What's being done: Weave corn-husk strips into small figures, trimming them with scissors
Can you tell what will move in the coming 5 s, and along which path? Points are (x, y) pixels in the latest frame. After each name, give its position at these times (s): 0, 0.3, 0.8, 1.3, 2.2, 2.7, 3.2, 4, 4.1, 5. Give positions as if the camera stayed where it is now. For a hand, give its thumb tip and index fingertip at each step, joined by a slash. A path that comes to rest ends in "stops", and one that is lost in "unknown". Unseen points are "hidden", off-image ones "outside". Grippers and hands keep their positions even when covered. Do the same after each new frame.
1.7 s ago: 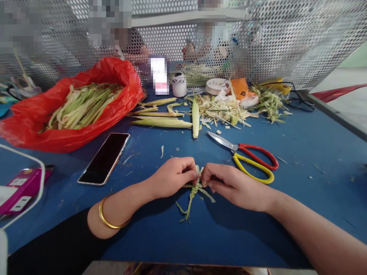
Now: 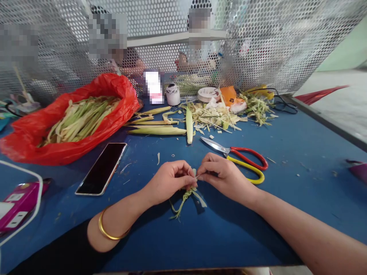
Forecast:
woven corn-husk figure: (189, 192) (188, 190) (190, 190) (187, 186) (191, 186) (193, 183) (191, 184) (189, 187) (189, 186) (196, 167)
left hand: (197, 179)/(193, 178) (198, 177)/(192, 176) (187, 178)/(192, 178) (188, 173)/(187, 178) (190, 175)/(192, 178) (190, 172)/(190, 177) (181, 170)/(181, 177) (191, 172)/(188, 176) (190, 172)/(188, 177) (183, 143)/(179, 135)
right hand: (200, 175)/(198, 180) (199, 184)/(200, 190) (200, 178)/(188, 176) (196, 177)/(189, 172) (196, 174)/(192, 175) (203, 175)/(202, 181) (203, 180)/(205, 187) (195, 178)/(199, 185) (196, 179)/(199, 185) (205, 155)/(205, 159)

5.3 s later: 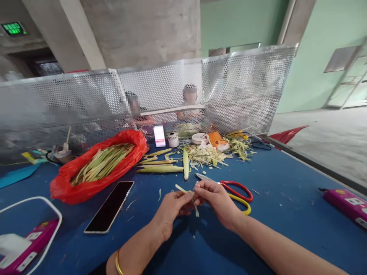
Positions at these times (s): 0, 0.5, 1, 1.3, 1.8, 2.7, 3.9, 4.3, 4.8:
woven corn-husk figure: (192, 197) (189, 204) (179, 193) (175, 188) (170, 183) (173, 187) (173, 183) (155, 175) (150, 173)
scissors with red and yellow handles: (222, 186) (222, 186) (220, 187) (219, 187) (205, 190) (205, 197) (208, 184) (200, 205) (201, 207)
left hand: (195, 191)/(198, 199) (195, 198)/(194, 208) (183, 192)/(185, 196) (179, 186)/(181, 190) (173, 180)/(176, 184) (177, 183)/(179, 188) (175, 180)/(179, 180) (154, 171)/(157, 170) (149, 168)/(152, 168)
right hand: (195, 188)/(197, 192) (196, 187)/(200, 192) (228, 189)/(225, 187) (230, 194)/(221, 186) (201, 209)/(198, 197) (201, 209)/(198, 203) (206, 194)/(205, 183) (202, 204)/(200, 204) (181, 178)/(180, 179)

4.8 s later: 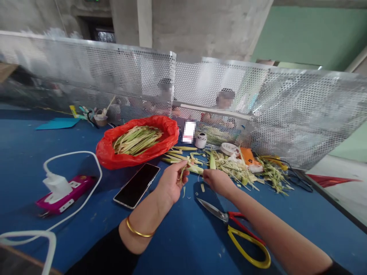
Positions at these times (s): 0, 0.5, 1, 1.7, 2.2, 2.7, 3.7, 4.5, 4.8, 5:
woven corn-husk figure: (186, 166) (187, 166) (187, 166) (198, 179) (231, 208) (227, 215) (232, 207) (227, 200) (230, 203) (232, 199)
left hand: (187, 161)/(190, 162) (187, 163)/(190, 163) (186, 161)/(190, 164) (202, 177)/(203, 178) (238, 211)/(229, 208) (232, 210)/(226, 211) (236, 210)/(231, 210) (233, 205)/(228, 202) (237, 210)/(230, 200) (222, 196)/(216, 193)
right hand: (207, 181)/(204, 181) (197, 180)/(197, 174) (189, 190)/(187, 192) (248, 169)/(243, 171) (234, 205)/(229, 205) (232, 208)/(234, 216) (239, 200)/(234, 209) (236, 207)/(230, 206) (237, 204)/(235, 211) (244, 204)/(240, 206)

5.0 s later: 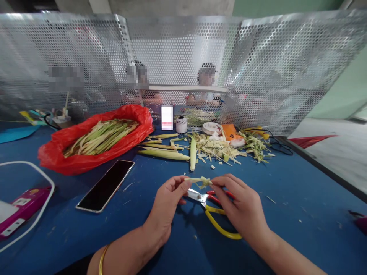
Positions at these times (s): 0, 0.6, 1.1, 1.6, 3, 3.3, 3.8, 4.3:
woven corn-husk figure: (203, 182) (188, 179) (162, 159) (195, 150) (206, 147) (205, 148) (203, 146) (202, 139)
scissors with red and yellow handles: (205, 200) (204, 200) (210, 188) (230, 161) (225, 163) (234, 159) (235, 158) (230, 163)
left hand: (192, 181)/(190, 179) (191, 178)/(189, 181) (164, 157)/(162, 159) (205, 147)/(199, 148) (214, 145)/(209, 145) (213, 144)/(207, 144) (213, 143)/(208, 144) (212, 141)/(206, 139)
right hand: (214, 185)/(211, 188) (227, 214)/(217, 207) (222, 207)/(206, 185) (231, 170)/(225, 161) (226, 172)/(221, 171) (228, 166)/(228, 158) (231, 165)/(233, 154) (234, 172)/(229, 157)

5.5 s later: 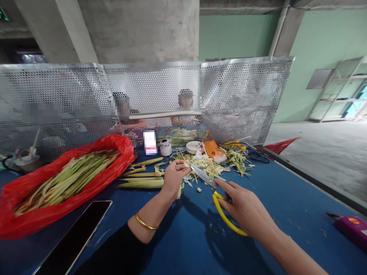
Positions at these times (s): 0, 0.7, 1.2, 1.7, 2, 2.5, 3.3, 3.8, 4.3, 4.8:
woven corn-husk figure: (186, 167) (187, 168) (191, 175) (193, 178) (193, 178) (192, 177) (188, 175) (187, 175) (189, 177) (189, 174)
scissors with red and yellow handles: (214, 186) (221, 179) (223, 185) (220, 189) (220, 189) (220, 188) (219, 187) (220, 188) (219, 189) (222, 181)
left hand: (194, 168)/(187, 164) (194, 167)/(189, 170) (198, 169)/(196, 172) (199, 175)/(199, 177) (199, 174)/(200, 175) (200, 173)/(198, 175) (195, 168)/(195, 170) (196, 169)/(196, 171) (198, 173)/(197, 174) (199, 170)/(196, 166)
right hand: (220, 196)/(213, 181) (218, 188)/(218, 174) (221, 197)/(215, 185) (217, 202)/(212, 192) (216, 200)/(215, 199) (217, 201)/(216, 200) (215, 200)/(211, 187) (216, 199)/(212, 191) (216, 199)/(215, 200) (217, 189)/(215, 180)

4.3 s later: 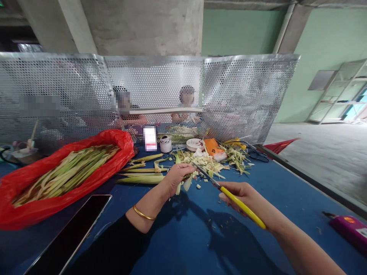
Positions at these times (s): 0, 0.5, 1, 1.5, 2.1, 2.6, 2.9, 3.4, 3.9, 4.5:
woven corn-husk figure: (189, 173) (189, 170) (180, 155) (183, 158) stops
scissors with red and yellow handles: (218, 186) (222, 178) (219, 182) (216, 185) stops
left hand: (198, 170)/(197, 171) (199, 167)/(196, 163) (187, 155)/(181, 151) (192, 160)/(186, 155) (192, 161)/(188, 156) (192, 160)/(186, 152) stops
right hand: (215, 196)/(214, 196) (218, 185)/(214, 177) (216, 194)/(213, 181) (211, 198)/(209, 183) (215, 196)/(211, 181) (215, 197)/(211, 181) (214, 199)/(211, 182) (213, 199)/(209, 184) (213, 197)/(209, 188) (213, 198)/(209, 182)

